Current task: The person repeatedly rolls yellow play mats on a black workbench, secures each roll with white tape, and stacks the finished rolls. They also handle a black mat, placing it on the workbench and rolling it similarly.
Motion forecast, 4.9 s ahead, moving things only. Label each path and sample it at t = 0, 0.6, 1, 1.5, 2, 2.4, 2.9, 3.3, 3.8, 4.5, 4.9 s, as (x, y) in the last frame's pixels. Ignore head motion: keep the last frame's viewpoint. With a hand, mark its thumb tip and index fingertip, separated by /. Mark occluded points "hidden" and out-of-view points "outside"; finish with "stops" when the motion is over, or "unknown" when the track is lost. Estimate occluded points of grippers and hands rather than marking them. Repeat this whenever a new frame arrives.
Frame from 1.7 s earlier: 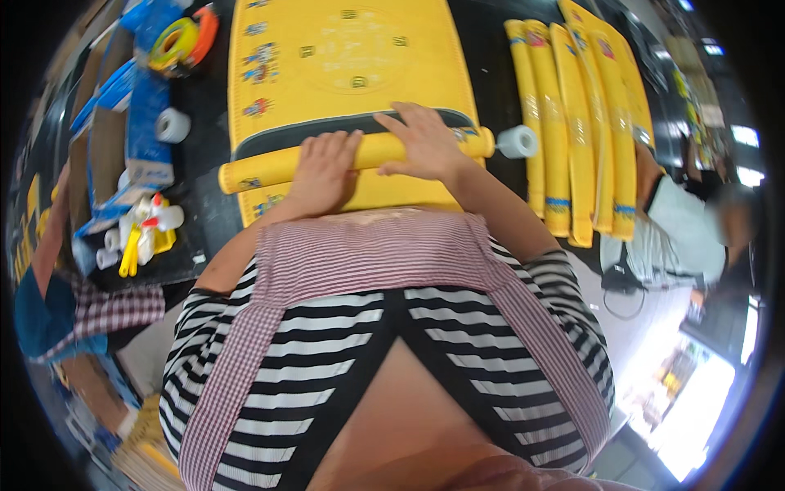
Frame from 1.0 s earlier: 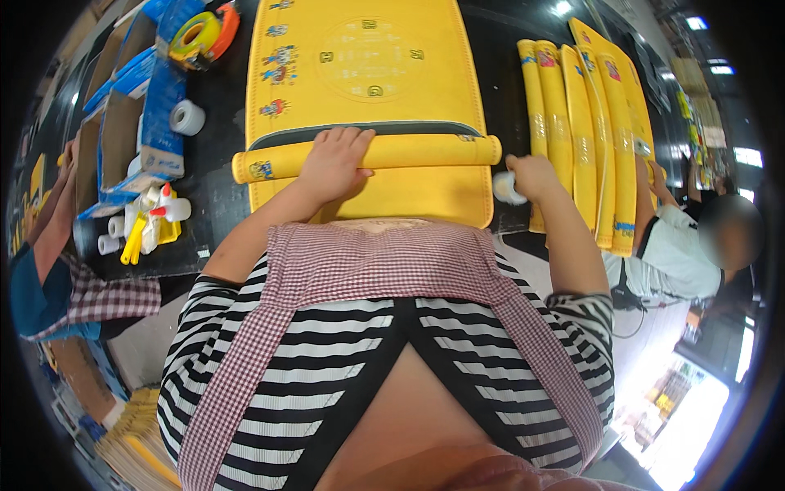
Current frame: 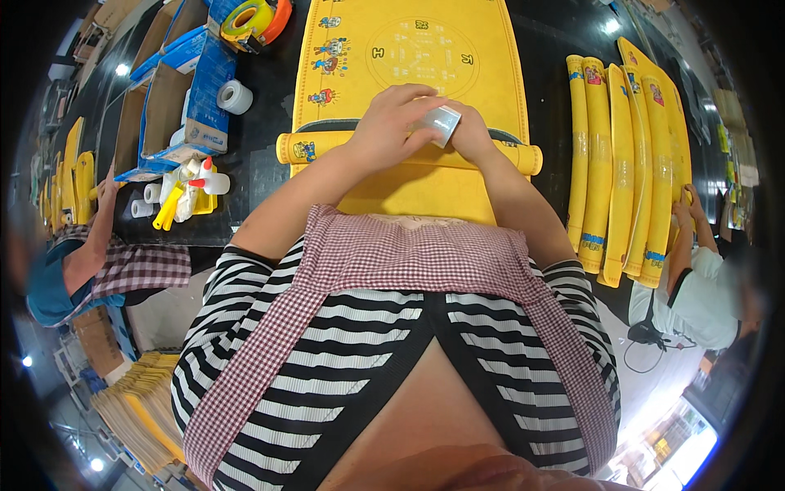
roll of clear-white wrapping tape: (439, 124) (419, 168) (421, 197) (418, 143) (413, 138) (420, 36) (422, 175) (402, 54) (389, 45) (508, 160) (600, 238)
rolled yellow play mat: (410, 151) (408, 154) (410, 166) (406, 145) (412, 106) (411, 71) (407, 110) (390, 62) (391, 33) (494, 70) (609, 126)
left hand: (432, 134)/(444, 100) (440, 98)/(435, 98) (423, 116)/(415, 104) (388, 171)/(393, 133) (390, 122)/(401, 92) (396, 83)/(398, 51) (388, 118)/(384, 96) (380, 88)/(380, 68) (380, 46)/(373, 24) (491, 106)/(486, 83) (395, 174)/(407, 158)
right hand: (432, 119)/(428, 118) (409, 143)/(424, 93) (424, 180)/(427, 129) (423, 138)/(420, 94) (411, 135)/(411, 106) (420, 41)/(418, 36) (419, 167)/(410, 140) (393, 69)/(392, 52) (390, 51)/(390, 43) (493, 147)/(484, 132) (594, 222)/(591, 207)

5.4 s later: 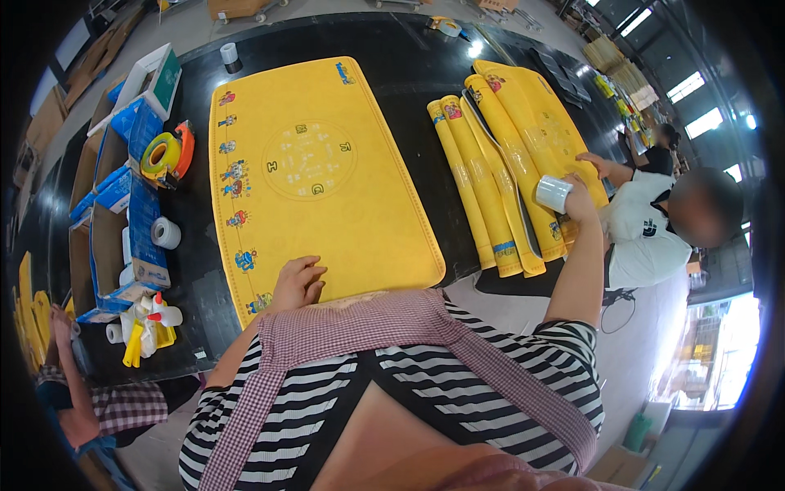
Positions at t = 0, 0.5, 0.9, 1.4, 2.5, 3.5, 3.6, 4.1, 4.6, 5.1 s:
roll of clear-white wrapping tape: (554, 194) (520, 194) (488, 203) (484, 203) (476, 222) (524, 199) (529, 199) (484, 208) (433, 215) (436, 215)
rolled yellow play mat: (530, 147) (518, 145) (529, 162) (529, 162) (529, 162) (522, 155) (525, 156) (529, 165) stops
rolled yellow play mat: (488, 182) (488, 182) (488, 182) (488, 182) (488, 182) (488, 182) (488, 182) (488, 182) (422, 195) (445, 185)
right hand: (560, 191)/(559, 185) (528, 191)/(523, 185) (501, 203)/(500, 196) (500, 200)/(500, 196) (491, 217)/(494, 213) (526, 195)/(524, 191) (530, 195)/(529, 190) (484, 207)/(479, 193) (432, 205)/(423, 202) (444, 214)/(440, 200)

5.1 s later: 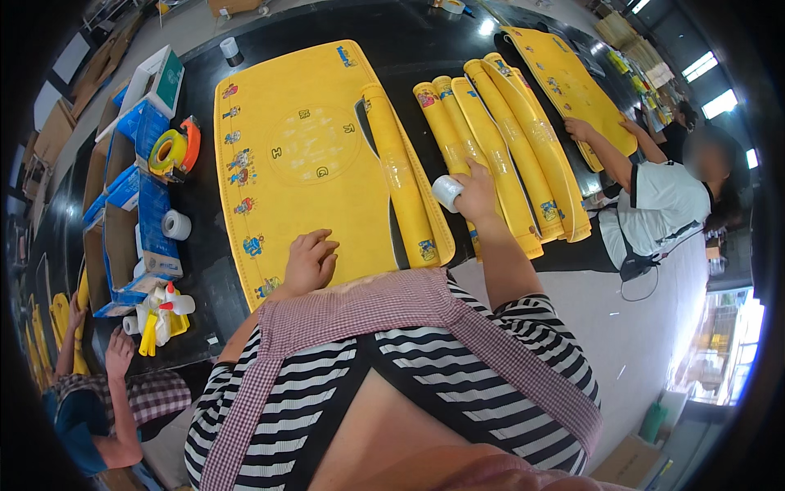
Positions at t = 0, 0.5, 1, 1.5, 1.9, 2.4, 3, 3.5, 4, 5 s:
roll of clear-white wrapping tape: (449, 193) (381, 226) (487, 195) (596, 163) (582, 164) (588, 149) (435, 180) (440, 189) (441, 194) (563, 128)
rolled yellow play mat: (399, 172) (394, 169) (462, 160) (579, 126) (561, 126) (560, 140) stops
rolled yellow play mat: (456, 162) (458, 169) (458, 169) (458, 169) (458, 169) (458, 169) (450, 152) (455, 163) (456, 161) (555, 100)
left hand: (332, 256)/(334, 246) (332, 255)/(333, 245) (332, 257)/(333, 246) (335, 256)/(337, 245) (331, 257)/(333, 246) (332, 256)/(335, 245) (307, 302)/(313, 291) (306, 319)/(310, 301) (314, 309)/(313, 297) (313, 304)/(314, 292)
right hand: (457, 192)/(452, 178) (395, 223)/(392, 204) (484, 182)/(474, 177) (597, 150)/(592, 149) (577, 151)/(570, 144) (585, 136)/(577, 132) (444, 168)/(439, 164) (449, 184)/(444, 178) (453, 193)/(452, 181) (569, 124)/(567, 122)

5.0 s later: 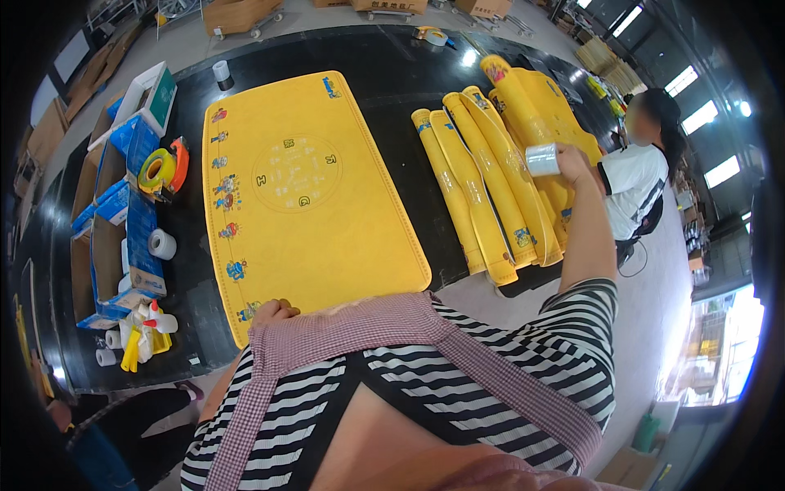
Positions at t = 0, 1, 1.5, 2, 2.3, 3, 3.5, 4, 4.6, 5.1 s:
roll of clear-white wrapping tape: (542, 160) (438, 231) stops
rolled yellow play mat: (535, 133) (538, 160) stops
yellow play mat with black backing: (300, 184) (300, 184) (300, 184) (303, 185) (303, 188) (385, 93) (401, 167) (396, 179) (386, 162) (326, 102)
left hand: (295, 328)/(296, 317) (295, 333)/(302, 318) (297, 336)/(302, 324) (293, 327)/(291, 318) (246, 325)/(243, 316) (434, 170)/(462, 154) (326, 201)/(330, 211) (325, 194)/(323, 176) (309, 164)/(311, 161) (188, 112)/(176, 80)
right hand: (548, 155)/(546, 153) (451, 221)/(442, 209) (389, 306)/(385, 297) (396, 297)/(384, 282) (397, 293)/(389, 267) (311, 241)/(302, 237) (377, 274)/(361, 276) (463, 275)/(475, 276) (489, 204)/(487, 199) (484, 145)/(476, 133)

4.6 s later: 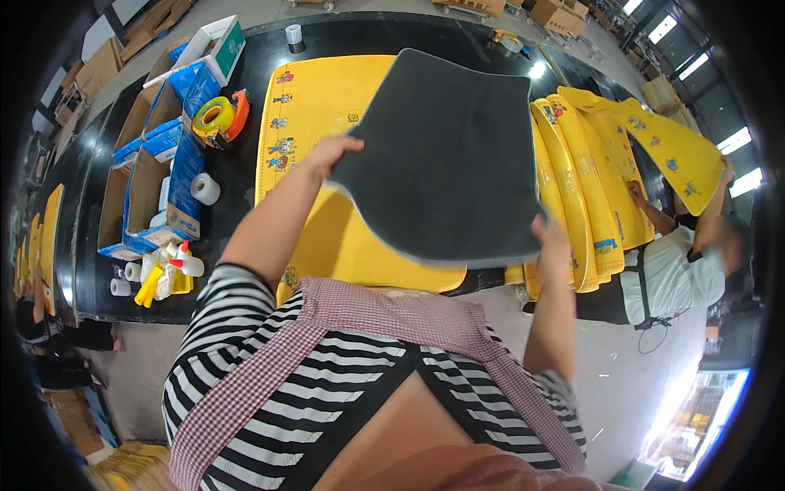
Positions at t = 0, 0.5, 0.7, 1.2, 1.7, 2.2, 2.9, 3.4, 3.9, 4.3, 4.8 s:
yellow play mat with black backing: (444, 153) (395, 82) (355, 170) (358, 179) (330, 72) (361, 171) (355, 171) (353, 174) (354, 198) stops
left hand: (370, 139)/(371, 136) (256, 63)/(247, 31) (263, 223)/(250, 188) (279, 258)/(258, 235) (231, 69)/(228, 68) (272, 250)/(265, 244) (262, 244)/(269, 236) (335, 239)/(338, 218) (348, 267)/(347, 253) (348, 269)/(349, 261) (345, 255)/(343, 254)
right hand: (539, 217)/(537, 212) (546, 157)/(541, 143) (464, 226)/(459, 220) (464, 261)/(462, 262) (497, 49)/(494, 49) (462, 236)/(458, 234) (472, 215)/(463, 208) (411, 229)/(404, 210) (400, 257)/(391, 246) (401, 264)/(392, 256) (400, 250)/(398, 246)

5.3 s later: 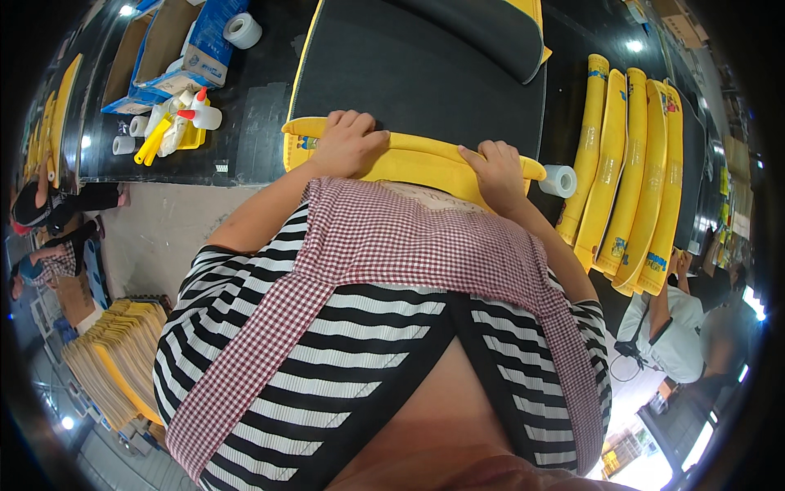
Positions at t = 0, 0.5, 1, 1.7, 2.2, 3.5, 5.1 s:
yellow play mat with black backing: (420, 83) (420, 80) (419, 82) (425, 77) (425, 77) (426, 57) (424, 84)
left hand: (382, 148)/(388, 136) (369, 132)/(371, 123) (365, 133)/(334, 127) (351, 124)/(328, 109) (350, 128)/(323, 118) (385, 73)/(370, 35) (374, 146)/(372, 128)
right hand: (474, 162)/(462, 150) (485, 161)/(468, 145) (494, 158)/(515, 159) (494, 157)/(513, 158) (495, 164)/(505, 157) (488, 98)/(518, 75) (539, 65)/(542, 82)

